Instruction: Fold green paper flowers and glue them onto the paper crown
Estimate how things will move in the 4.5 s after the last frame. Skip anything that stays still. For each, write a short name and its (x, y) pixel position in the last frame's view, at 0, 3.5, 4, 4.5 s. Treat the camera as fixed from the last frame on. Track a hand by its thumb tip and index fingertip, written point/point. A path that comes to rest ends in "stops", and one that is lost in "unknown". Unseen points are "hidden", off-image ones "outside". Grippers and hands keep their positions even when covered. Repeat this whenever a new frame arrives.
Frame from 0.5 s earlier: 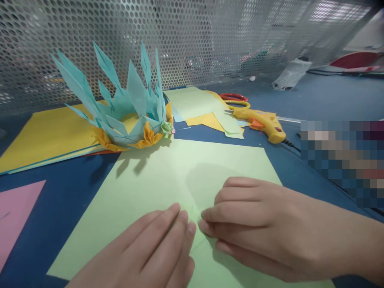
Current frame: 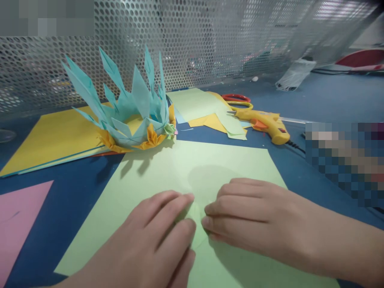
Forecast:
left hand: (203, 255)/(204, 226) (177, 254)/(190, 249) (186, 247)/(192, 240) (186, 252)/(193, 234)
right hand: (216, 228)/(212, 233) (208, 230)/(194, 232) (208, 227)/(186, 227) (207, 226)/(199, 231)

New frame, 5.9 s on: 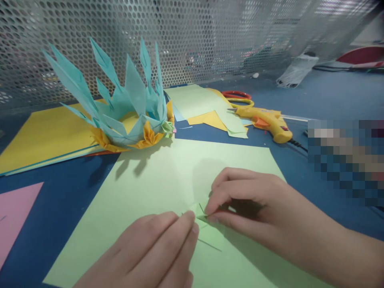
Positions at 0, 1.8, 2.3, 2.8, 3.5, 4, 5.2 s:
small folded green paper flower: (203, 224) (210, 238) (200, 226) (167, 197) (173, 204) (170, 199) (173, 198)
right hand: (213, 212)/(210, 224) (220, 262)/(214, 240) (205, 228)/(208, 241) (188, 194)/(174, 217) (182, 200)/(173, 218) (172, 233)/(166, 205) (187, 203)/(179, 216)

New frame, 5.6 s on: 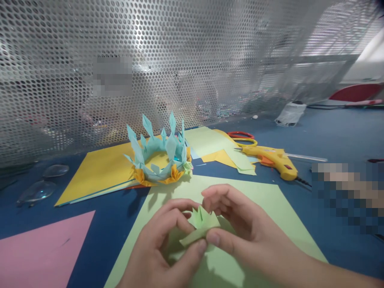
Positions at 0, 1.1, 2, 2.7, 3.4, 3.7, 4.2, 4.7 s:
small folded green paper flower: (200, 224) (201, 222) (201, 230) (206, 234) (205, 230) (203, 228) (203, 233) (201, 238)
left hand: (196, 234)/(186, 251) (204, 227)/(193, 240) (208, 246)/(204, 251) (204, 224)/(209, 221) (206, 223)/(211, 224) (204, 221)/(196, 215) (207, 234)/(195, 238) (202, 230)/(195, 219)
right hand: (205, 229)/(203, 203) (202, 223)/(205, 216) (213, 238)/(205, 235) (211, 225)/(206, 237) (205, 235)/(206, 216) (203, 238)/(214, 230) (205, 237)/(209, 242) (205, 228)/(209, 243)

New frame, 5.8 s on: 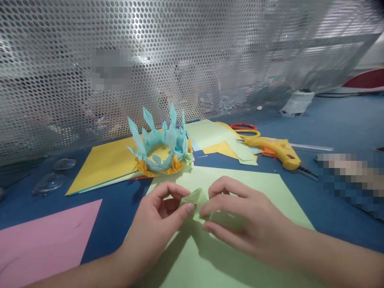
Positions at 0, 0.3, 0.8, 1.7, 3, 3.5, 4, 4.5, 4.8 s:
small folded green paper flower: (195, 202) (197, 204) (199, 207) (202, 218) (197, 215) (200, 213) (202, 212) (204, 202) (204, 208)
left hand: (195, 204)/(186, 201) (200, 211)/(191, 203) (206, 216)/(192, 208) (204, 213)/(194, 202) (202, 204)/(187, 194) (203, 207)/(193, 196) (209, 222)/(205, 190) (212, 240)/(211, 217) (191, 220)/(207, 213)
right hand: (210, 215)/(204, 219) (209, 209)/(207, 218) (211, 213)/(212, 224) (206, 217)/(215, 224) (208, 213)/(207, 226) (209, 215)/(207, 215) (204, 216)/(204, 195) (204, 200)/(204, 188) (200, 210)/(200, 193)

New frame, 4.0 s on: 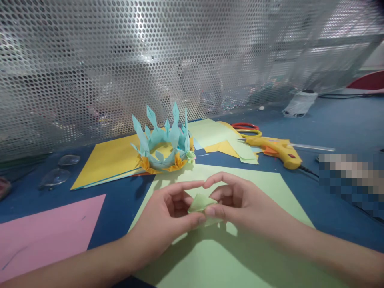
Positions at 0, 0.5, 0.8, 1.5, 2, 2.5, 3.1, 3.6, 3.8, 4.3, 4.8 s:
small folded green paper flower: (203, 207) (205, 198) (205, 203) (197, 201) (204, 214) (204, 210) (203, 209) (205, 221) (208, 224) (207, 214) (200, 215)
left hand: (210, 217)/(206, 187) (213, 234)/(212, 211) (192, 215)/(208, 208) (197, 207)/(200, 208) (211, 212)/(210, 220) (204, 199)/(207, 215) (206, 196)/(204, 215) (210, 202)/(201, 222) (210, 207)/(201, 224) (213, 217)/(208, 219) (207, 227)/(202, 223)
right hand: (205, 211)/(205, 192) (206, 195)/(205, 184) (201, 204)/(201, 189) (204, 213)/(206, 197) (217, 205)/(204, 210) (222, 198)/(203, 206) (220, 198)/(204, 209) (219, 217)/(209, 221) (210, 209)/(213, 204) (213, 211)/(217, 213) (209, 211)/(208, 222)

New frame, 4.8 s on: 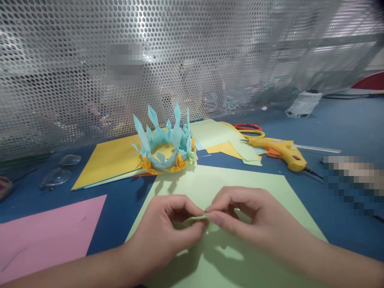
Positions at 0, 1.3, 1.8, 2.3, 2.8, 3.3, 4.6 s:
small folded green paper flower: (202, 218) (204, 208) (203, 202) (206, 205) (206, 207) (203, 214) (211, 223)
left hand: (209, 231)/(204, 227) (205, 199)/(188, 197) (196, 199)/(196, 197) (202, 213)/(208, 205) (206, 213)/(205, 222) (208, 212)/(203, 203) (214, 227)/(210, 218)
right hand: (211, 214)/(211, 226) (214, 218)/(207, 211) (219, 207)/(213, 213) (216, 211)/(220, 219) (217, 219)/(223, 222) (213, 220)/(211, 222) (213, 235)/(211, 219)

